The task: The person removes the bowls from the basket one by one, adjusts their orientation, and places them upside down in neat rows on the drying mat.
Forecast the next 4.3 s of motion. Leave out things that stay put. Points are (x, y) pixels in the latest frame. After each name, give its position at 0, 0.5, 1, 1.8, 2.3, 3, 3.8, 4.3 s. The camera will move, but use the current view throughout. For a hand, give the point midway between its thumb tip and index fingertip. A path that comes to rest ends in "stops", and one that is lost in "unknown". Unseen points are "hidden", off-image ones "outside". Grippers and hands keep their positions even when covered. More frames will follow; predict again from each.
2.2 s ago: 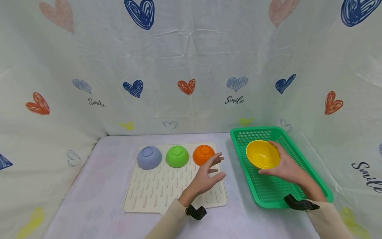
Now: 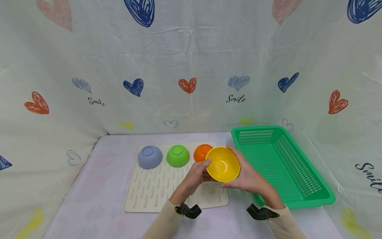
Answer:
yellow plastic bowl: (223, 165) (217, 164) (208, 165) (197, 167) (191, 167) (180, 172) (164, 177) hidden
left hand: (214, 164) (208, 162) (198, 163) (187, 165) (182, 166) (177, 178) (154, 184) unknown
right hand: (222, 166) (217, 164) (209, 165) (201, 162) (197, 159) (178, 166) (161, 177) unknown

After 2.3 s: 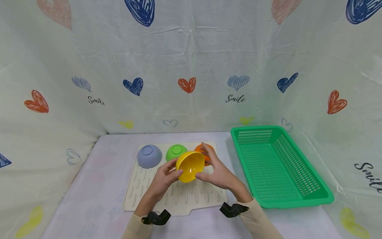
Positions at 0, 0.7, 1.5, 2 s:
yellow plastic bowl: (190, 166) (179, 172) (164, 176) hidden
left hand: (181, 165) (176, 177) (154, 183) unknown
right hand: (196, 158) (178, 165) (160, 176) unknown

